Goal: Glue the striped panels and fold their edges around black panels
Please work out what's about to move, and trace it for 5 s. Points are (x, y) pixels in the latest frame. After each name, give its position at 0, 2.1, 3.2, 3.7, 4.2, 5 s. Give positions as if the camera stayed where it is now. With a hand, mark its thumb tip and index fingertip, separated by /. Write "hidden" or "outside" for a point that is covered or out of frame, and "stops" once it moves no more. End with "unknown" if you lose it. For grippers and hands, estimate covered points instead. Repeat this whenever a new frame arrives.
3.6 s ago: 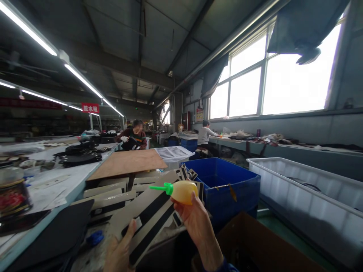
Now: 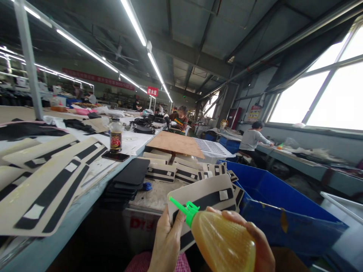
yellow glue bottle with green nozzle: hidden (226, 238) (230, 223) (231, 232) (223, 239) (233, 227)
beige panel with black stripes: (201, 206) (199, 206) (195, 205) (198, 205) (196, 204) (200, 215)
left hand: (187, 205)/(187, 196) (187, 206)/(182, 192) (180, 203)/(175, 190) (185, 205)/(182, 196) (185, 206)/(181, 195) (186, 208)/(182, 199)

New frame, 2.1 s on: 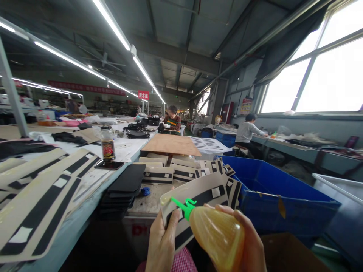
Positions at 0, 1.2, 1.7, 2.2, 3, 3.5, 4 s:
yellow glue bottle with green nozzle: (216, 234) (220, 219) (220, 227) (212, 236) (224, 221) (235, 213) (232, 210)
beige panel with black stripes: (193, 206) (188, 204) (191, 205) (190, 204) (194, 214) (189, 213) (187, 216)
left hand: (179, 207)/(176, 193) (173, 205)/(169, 192) (178, 207)/(176, 197) (178, 207)/(175, 197) (179, 209)/(177, 200) (174, 208)/(173, 202) (168, 210)/(168, 203)
right hand: (219, 247)/(226, 212) (216, 224)/(235, 205) (216, 240)/(229, 210) (224, 251)/(227, 212) (224, 221)/(242, 203) (230, 217)/(247, 202) (229, 212)/(250, 198)

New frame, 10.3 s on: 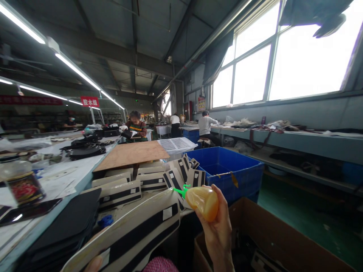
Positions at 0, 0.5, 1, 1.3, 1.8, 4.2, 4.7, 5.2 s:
yellow glue bottle with green nozzle: (201, 201) (206, 200) (211, 199) (214, 198) (219, 196) (172, 213) (176, 205) (190, 229)
beige panel with black stripes: hidden hidden (120, 224) (132, 216) (130, 200) (126, 199) stops
beige panel with black stripes: (174, 184) (174, 184) (174, 184) (174, 184) (174, 184) (147, 236) (148, 227) (170, 221)
right hand: (199, 206)/(212, 188) (204, 202)/(219, 187) unknown

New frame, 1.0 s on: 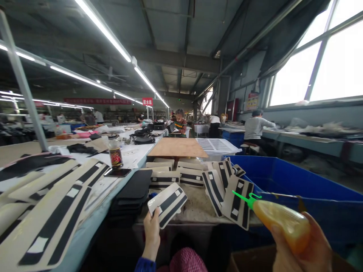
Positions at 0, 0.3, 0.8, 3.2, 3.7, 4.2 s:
yellow glue bottle with green nozzle: (273, 221) (278, 221) (285, 222) (210, 214) (217, 209) (250, 245)
beige panel with black stripes: (167, 204) (175, 201) (173, 186) stops
beige panel with black stripes: (213, 192) (213, 192) (213, 192) (187, 225) (191, 218) (223, 224)
left hand: (158, 203)/(158, 203) (166, 206)/(164, 203) (164, 192)/(162, 192) unknown

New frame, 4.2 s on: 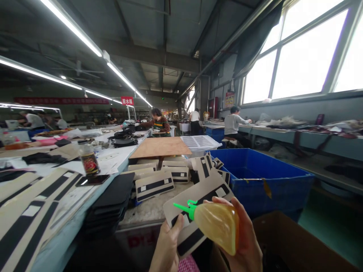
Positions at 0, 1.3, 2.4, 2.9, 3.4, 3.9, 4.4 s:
yellow glue bottle with green nozzle: (216, 224) hidden (198, 230) (201, 222) (201, 227) (203, 218) (206, 217)
beige panel with black stripes: (196, 212) (198, 212) (187, 210) (188, 213) (185, 213) stops
left hand: (187, 213)/(183, 206) (183, 217)/(185, 215) (173, 213)/(174, 210) (173, 213)/(175, 209) (170, 214)/(171, 210) (172, 215)/(172, 208) (168, 217)/(169, 211)

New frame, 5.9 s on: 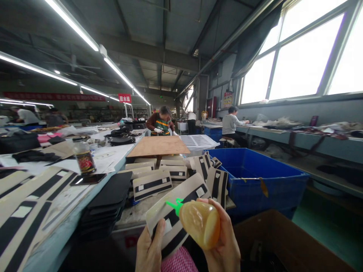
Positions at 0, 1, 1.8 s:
yellow glue bottle with green nozzle: (199, 222) (208, 210) (212, 207)
beige panel with black stripes: (177, 213) (176, 217) (177, 221)
right hand: (198, 229)/(206, 203) (206, 216)/(217, 196) (208, 212)/(221, 194)

